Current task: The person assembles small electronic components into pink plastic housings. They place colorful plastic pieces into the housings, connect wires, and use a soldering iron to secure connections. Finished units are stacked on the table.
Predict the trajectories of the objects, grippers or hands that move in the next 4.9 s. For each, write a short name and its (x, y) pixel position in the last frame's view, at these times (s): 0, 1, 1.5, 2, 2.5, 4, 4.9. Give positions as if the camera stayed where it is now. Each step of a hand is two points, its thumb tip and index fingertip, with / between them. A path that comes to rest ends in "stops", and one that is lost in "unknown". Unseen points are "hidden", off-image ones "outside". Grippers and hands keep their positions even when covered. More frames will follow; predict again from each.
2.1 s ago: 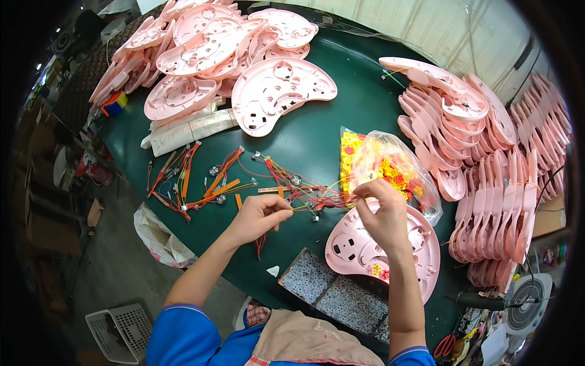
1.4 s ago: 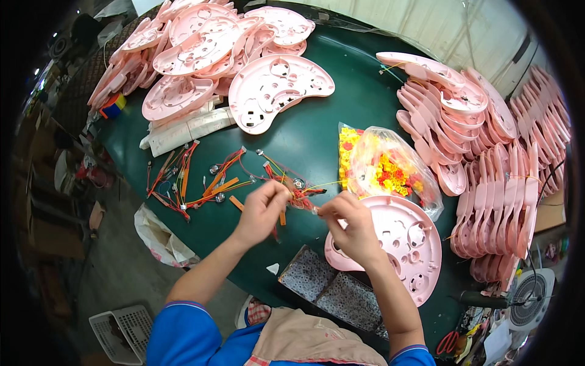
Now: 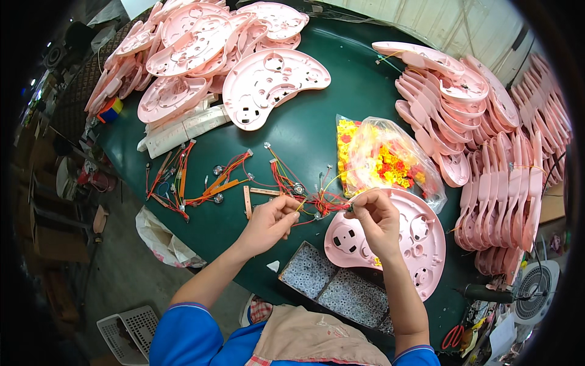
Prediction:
wire harness with orange circuit strip: (324, 203) (324, 220) (328, 228) (355, 209) (344, 183) (446, 169) (436, 198)
wire harness with orange circuit strip: (250, 209) (255, 210) (269, 232) (238, 235) stops
red wire harness with small speaker: (283, 181) (283, 181) (283, 181) (283, 181) hidden (298, 110) hidden
left hand: (298, 215)/(300, 212) (307, 222)/(308, 218) (316, 232)/(318, 232) (273, 211)/(270, 197) (343, 188)/(340, 189) (293, 98)/(295, 99) (421, 166)/(421, 169)
right hand: (354, 205)/(354, 206) (327, 212)/(325, 216) (326, 214)/(323, 217) (379, 180)/(373, 183) (341, 199)/(349, 179) (478, 171)/(470, 162) (473, 264)/(474, 254)

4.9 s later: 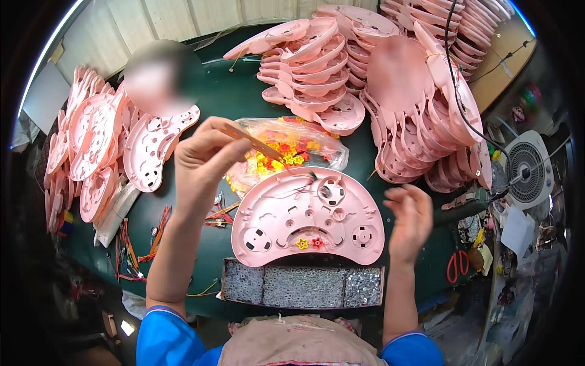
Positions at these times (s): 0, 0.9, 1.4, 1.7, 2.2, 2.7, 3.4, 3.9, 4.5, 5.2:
wire harness with orange circuit strip: (283, 165) (298, 214) (266, 242) (267, 241) (267, 240) (261, 231) (261, 230) (260, 233) (270, 238) (270, 238)
dark electric screwdriver: (460, 211) (448, 272) (404, 285) (401, 288) (399, 282) (409, 265) (393, 256) (383, 249) (393, 287) (385, 268)
left hand: (245, 148)/(246, 150) (296, 223)/(292, 217) (316, 289)/(324, 275) (321, 288)/(329, 276) (325, 284)/(325, 273) (311, 248)/(312, 232) (315, 250)/(312, 243) (315, 249)/(313, 244) (319, 287)/(316, 281) (297, 251)/(294, 244)
right hand: (408, 197)/(404, 185) (420, 293)/(428, 265) (367, 286)/(389, 266) (386, 300)/(406, 272) (371, 297)/(394, 268) (382, 267)/(407, 245) (358, 252)/(380, 233) (347, 245)/(365, 228) (357, 297)/(372, 275) (345, 265)/(356, 260)

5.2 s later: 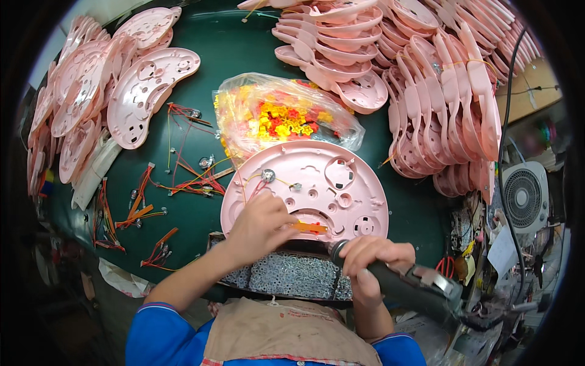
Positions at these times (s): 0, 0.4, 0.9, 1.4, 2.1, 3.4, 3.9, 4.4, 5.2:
wire harness with orange circuit strip: (270, 218) (270, 218) (270, 218) (270, 218) (265, 221) (308, 215) (314, 216) stops
dark electric screwdriver: (400, 278) (380, 249) (382, 283) (405, 298) (378, 247) (417, 294) (435, 304) (437, 299) (441, 293)
left hand: (295, 235)/(292, 225) (293, 227)/(290, 224) (300, 263)/(296, 258) (308, 276)/(308, 269) (271, 191)/(282, 183) (336, 208)/(344, 199) (348, 272)/(356, 257) (345, 264)/(356, 253) (354, 251)/(374, 232)
right hand: (358, 268)/(368, 263) (335, 238)/(359, 221) (338, 284)/(350, 264) (373, 313)/(396, 282) (327, 239)/(347, 219) (388, 286)/(406, 273) (418, 303)/(438, 283) (426, 306)/(448, 283) (428, 288)/(452, 267)

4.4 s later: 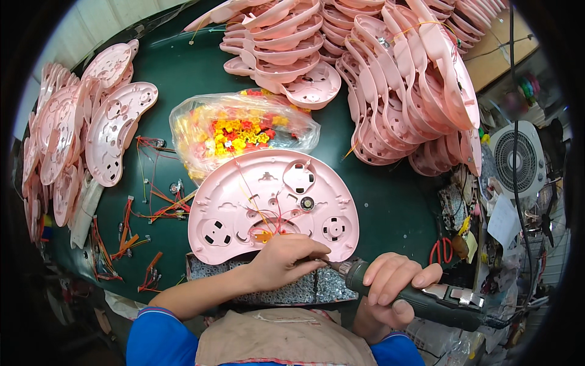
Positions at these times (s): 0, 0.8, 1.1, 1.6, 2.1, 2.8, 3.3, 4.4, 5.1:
wire harness with orange circuit strip: (274, 222) (274, 222) (274, 222) (274, 222) hidden hidden hidden (265, 228) (259, 229)
dark electric screwdriver: (418, 295) (423, 287) (407, 229) (388, 217) (397, 209) (397, 233) (365, 204) (433, 207) (433, 207)
left hand: (318, 266)/(327, 254) (325, 252)/(338, 230) (330, 292)/(331, 284) (338, 288)/(339, 283) (305, 219)/(304, 213) (313, 228)/(305, 210) (310, 224)/(295, 208) (249, 229)/(248, 220) (254, 242)/(252, 233)
right hand: (394, 309)/(421, 279) (396, 287)/(425, 260) (366, 216)/(392, 192) (357, 204)/(373, 181) (362, 200)/(380, 176) (365, 226)/(390, 197) (328, 196)/(341, 176) (291, 197)/(288, 191) (287, 206)/(286, 202)

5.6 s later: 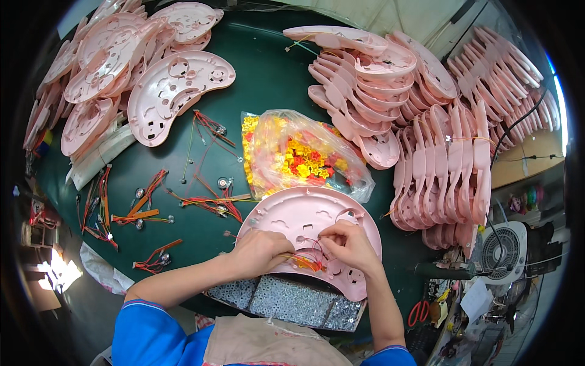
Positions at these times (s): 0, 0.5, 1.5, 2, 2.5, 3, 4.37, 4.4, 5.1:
pink plastic housing: (309, 238) (309, 238) (309, 238) (309, 238) (301, 98) (274, 85) stops
pink plastic housing: (173, 91) (173, 91) (173, 91) (173, 91) (173, 91) (173, 92) (317, 234) stops
wire harness with orange circuit strip: (309, 256) (320, 257) (316, 260) (321, 261) (308, 117) (263, 86) stops
left hand: (288, 259)/(291, 251) (294, 243)/(296, 238) (287, 250)/(294, 241) (306, 258)/(311, 242) (201, 132)/(209, 119) (167, 118)/(169, 112) (304, 254)/(299, 248) (302, 257)/(298, 251) (298, 265)/(308, 260)
right hand: (321, 243)/(324, 241) (352, 267)/(353, 266) (338, 255)/(339, 252) (335, 254)/(338, 250) (350, 173)/(349, 161) (321, 150)/(317, 138) (317, 268)/(319, 257) (318, 268)/(319, 258) (305, 307)/(310, 306)

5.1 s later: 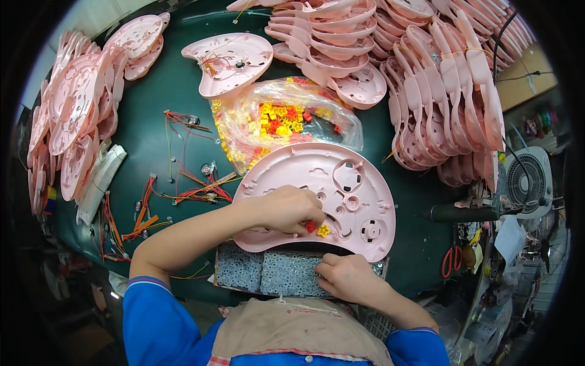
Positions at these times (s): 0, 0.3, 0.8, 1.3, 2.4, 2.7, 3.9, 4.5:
dark electric screwdriver: (462, 214) (462, 214) (462, 214) (462, 214) (462, 214) (462, 214) (403, 281) (409, 308)
left hand: (303, 235)/(312, 227) (301, 234)/(314, 224) (306, 232)/(304, 225) (304, 228)/(296, 216) (302, 272)/(308, 267) (304, 232)/(303, 228) (314, 241)/(308, 233) (321, 279)/(318, 273)
right hand: (320, 279)/(326, 276) (323, 282)/(321, 277) (333, 231)/(328, 225) (329, 237)/(332, 232) (329, 230)/(331, 225) (459, 225)/(468, 220) (355, 278)/(373, 261) (378, 311)/(401, 284)

